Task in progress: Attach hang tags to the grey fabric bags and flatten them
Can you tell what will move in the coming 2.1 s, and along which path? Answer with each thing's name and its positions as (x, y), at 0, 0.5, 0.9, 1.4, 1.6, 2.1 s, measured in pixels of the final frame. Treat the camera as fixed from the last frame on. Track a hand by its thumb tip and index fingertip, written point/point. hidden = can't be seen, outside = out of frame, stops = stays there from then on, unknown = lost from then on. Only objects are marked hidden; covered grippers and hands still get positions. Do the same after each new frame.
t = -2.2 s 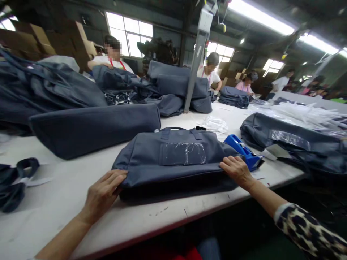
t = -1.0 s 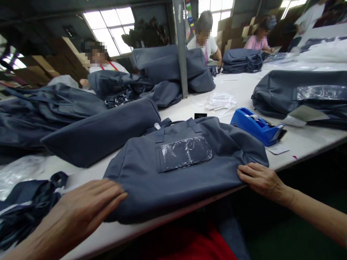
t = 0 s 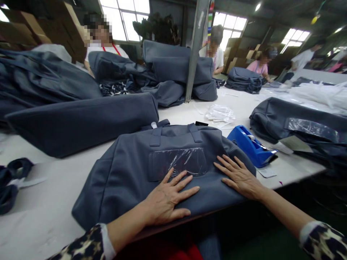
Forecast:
grey fabric bag with clear pocket: (165, 177) (163, 175) (162, 176) (135, 201) (123, 211) (79, 249)
left hand: (189, 213)/(199, 188) (191, 214)/(195, 191) (176, 195)/(186, 190) (146, 200)/(170, 176) (147, 196)/(147, 181) (87, 201)/(99, 172)
right hand: (222, 179)/(214, 165) (219, 181)/(213, 167) (239, 206)/(241, 178) (212, 197)/(220, 191) (196, 221)/(204, 195) unknown

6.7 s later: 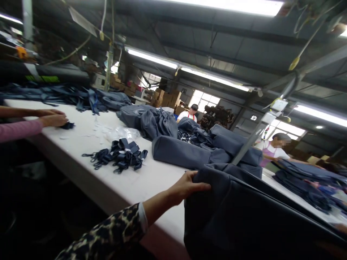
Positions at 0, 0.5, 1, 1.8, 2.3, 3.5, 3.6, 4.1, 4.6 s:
grey fabric bag with clear pocket: (260, 220) (240, 223) (210, 209) (202, 206) (216, 227) (218, 240) (215, 238) (209, 239) (222, 241)
left hand: (212, 191)/(212, 182) (187, 174)/(188, 181) (189, 171)/(190, 166) (202, 193)/(200, 183) (205, 197)/(205, 190) (208, 204)/(212, 196) (209, 204)/(212, 196) (211, 207)/(212, 196) (206, 207)/(206, 194)

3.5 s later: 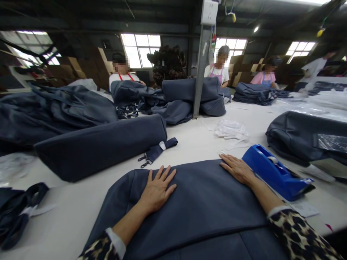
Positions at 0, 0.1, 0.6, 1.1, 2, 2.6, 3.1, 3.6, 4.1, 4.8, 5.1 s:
grey fabric bag with clear pocket: (198, 217) (195, 218) (188, 228) (201, 220) (160, 187) (193, 239) (193, 224) (188, 253) (188, 248) (185, 244) (182, 249)
left hand: (175, 185)/(177, 171) (175, 186)/(177, 171) (178, 189)/(177, 171) (168, 200)/(167, 177) (167, 192)/(166, 174) (166, 198)/(164, 177) (168, 198)/(167, 175) outside outside (161, 249)/(155, 217) outside
right hand: (221, 164)/(219, 155) (221, 165)/(219, 156) (204, 189)/(201, 170) (204, 192)/(201, 172) (103, 193)/(122, 187) (108, 191)/(114, 176) (217, 221)/(210, 197) outside outside outside outside

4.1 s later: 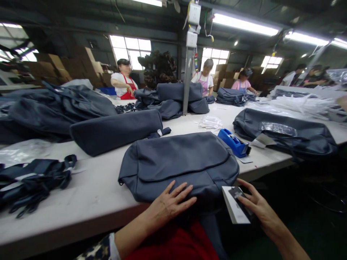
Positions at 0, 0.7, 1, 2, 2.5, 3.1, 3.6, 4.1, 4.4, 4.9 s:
grey fabric bag with clear pocket: (179, 168) (177, 167) (176, 167) (169, 154) (170, 155) (169, 151) (164, 154) stops
black and white hang tag: (237, 204) (215, 162) (218, 163) (198, 142) (204, 135) (204, 135) (187, 134) (180, 129) (186, 141) (177, 131)
left hand: (180, 206)/(196, 201) (165, 168)/(161, 158) (191, 193)/(193, 181) (177, 164)/(177, 157) (177, 157)/(180, 154) (171, 150)/(171, 147) (184, 156)/(183, 150) (174, 145)/(177, 144) (175, 158)/(179, 158) (167, 146)/(170, 146)
right hand: (240, 194)/(238, 180) (222, 171)/(222, 162) (213, 181)/(211, 171) (192, 157)/(191, 155) (201, 170)/(204, 171) (199, 161)/(198, 162) (191, 161)/(191, 157) (188, 170)/(187, 167) (211, 178)/(209, 175) (204, 166)/(205, 166)

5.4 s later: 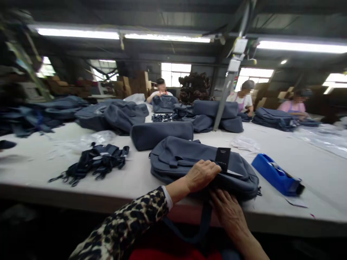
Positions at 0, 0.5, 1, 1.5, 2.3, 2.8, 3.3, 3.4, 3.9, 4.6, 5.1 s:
grey fabric bag with clear pocket: (201, 168) (202, 168) (198, 169) (195, 166) (188, 166) (196, 166) (196, 162) (196, 161) (195, 163) (197, 163) (199, 161)
left hand: (216, 174)/(217, 174) (184, 197)/(186, 189) (182, 199)/(184, 184) (186, 180)/(184, 167) (174, 181)/(170, 166) (176, 180)/(177, 175) (207, 192)/(210, 176) (207, 193)/(211, 177) (205, 192)/(211, 181) (205, 199)/(209, 193) (197, 179)/(202, 175)
right hand: (220, 201)/(212, 191) (215, 197)/(208, 191) (192, 170)/(192, 169) (190, 165)/(190, 162) (173, 159)/(176, 159) (214, 176)/(211, 169) (215, 173)/(211, 172) (213, 174)/(211, 174) (217, 173)/(214, 172) (213, 184)/(213, 186) (214, 185)/(211, 185)

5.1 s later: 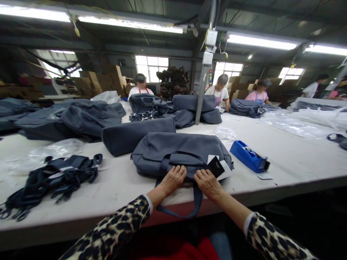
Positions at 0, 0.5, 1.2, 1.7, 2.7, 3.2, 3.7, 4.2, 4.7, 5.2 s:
grey fabric bag with clear pocket: (182, 157) (182, 148) (189, 161) (186, 173) (183, 187) (179, 181) (185, 190) (180, 181) stops
left hand: (182, 176)/(187, 170) (182, 136)/(189, 131) (187, 146)/(186, 139) (183, 140)/(175, 138) (179, 145)/(171, 142) (192, 137)/(180, 134) (174, 147)/(168, 140) (178, 138)/(171, 141) (178, 149)/(173, 153) (179, 150)/(173, 153)
right hand: (198, 178)/(196, 178) (242, 165)/(245, 151) (234, 156)/(236, 155) (247, 161)/(251, 166) (237, 157)/(246, 155) (233, 142)/(233, 142) (211, 140)/(220, 140) (200, 134)/(207, 138) (194, 148)/(199, 151) (195, 149)/(199, 152)

